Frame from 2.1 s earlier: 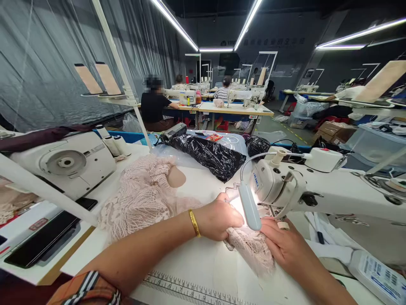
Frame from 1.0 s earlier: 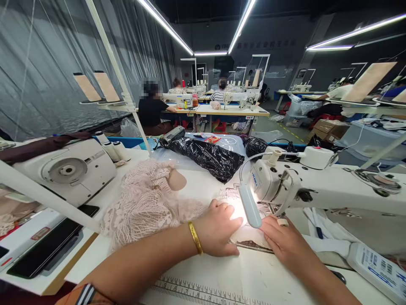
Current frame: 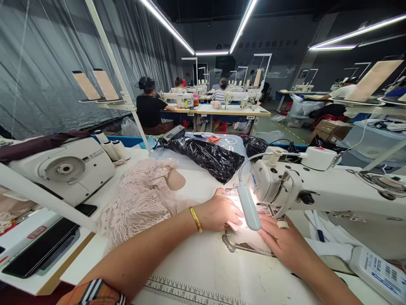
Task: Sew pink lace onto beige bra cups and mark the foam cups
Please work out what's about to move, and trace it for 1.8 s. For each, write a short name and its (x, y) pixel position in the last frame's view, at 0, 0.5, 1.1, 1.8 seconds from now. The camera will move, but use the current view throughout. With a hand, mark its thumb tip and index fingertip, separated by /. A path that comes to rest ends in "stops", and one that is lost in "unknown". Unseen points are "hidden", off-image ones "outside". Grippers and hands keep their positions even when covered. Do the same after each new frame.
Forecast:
beige bra cup with pink lace: (247, 225) (246, 223) (245, 222) (239, 211)
left hand: (228, 221)/(232, 228) (232, 222)/(233, 226) (230, 225)/(234, 228) (240, 246)/(231, 240)
right hand: (262, 229)/(250, 220) (267, 227)/(258, 223) (268, 226)/(260, 227) (263, 241)/(252, 245)

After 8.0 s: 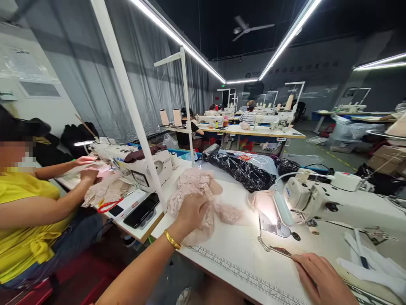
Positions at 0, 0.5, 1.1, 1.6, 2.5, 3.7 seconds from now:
bra cup with sheer pink lace: (228, 213) (235, 211) (248, 235) (244, 242) (236, 257) (256, 244)
pink lace cup panel: (200, 224) (199, 201) (216, 255) (209, 254) (215, 204) (215, 204)
left hand: (208, 203)/(208, 208) (238, 202)/(235, 203) (240, 223)/(235, 218) (175, 203)/(177, 206) (239, 243)/(238, 235) (252, 215)/(251, 219)

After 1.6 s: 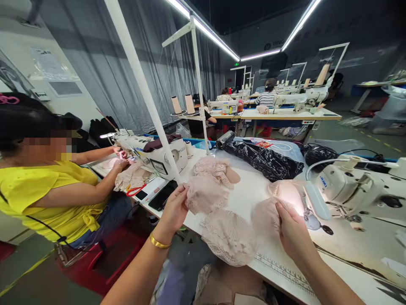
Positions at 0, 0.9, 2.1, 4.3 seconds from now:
bra cup with sheer pink lace: (267, 230) (258, 243) (279, 232) (294, 210)
pink lace cup panel: (228, 237) (234, 191) stops
left hand: (193, 189)/(195, 192) (263, 230)/(260, 222) (275, 203)/(274, 207) (290, 222)/(286, 224)

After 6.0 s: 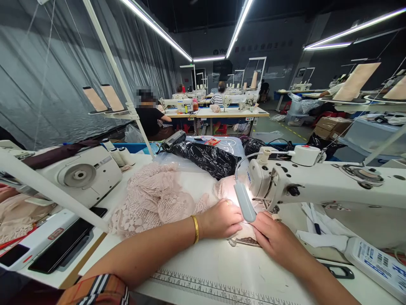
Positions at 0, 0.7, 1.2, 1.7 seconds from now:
bra cup with sheer pink lace: (245, 227) (245, 226) (237, 235) (230, 277)
left hand: (241, 227)/(235, 225) (241, 217)/(235, 217) (222, 235)/(234, 233) (209, 257)/(218, 249)
right hand: (257, 226)/(251, 233) (258, 227)/(251, 232) (242, 284)/(237, 269) (245, 289)/(253, 251)

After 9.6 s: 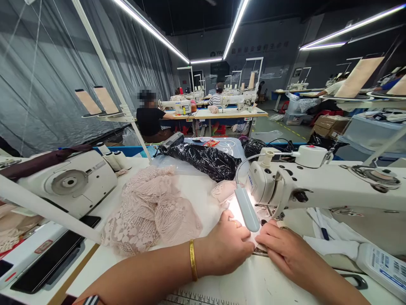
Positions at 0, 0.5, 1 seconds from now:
bra cup with sheer pink lace: (251, 233) (247, 233) (231, 192)
left hand: (244, 249)/(241, 252) (237, 227)/(235, 233) (218, 191)/(228, 184)
right hand: (270, 242)/(265, 254) (265, 234)/(255, 238) (263, 235)/(256, 237)

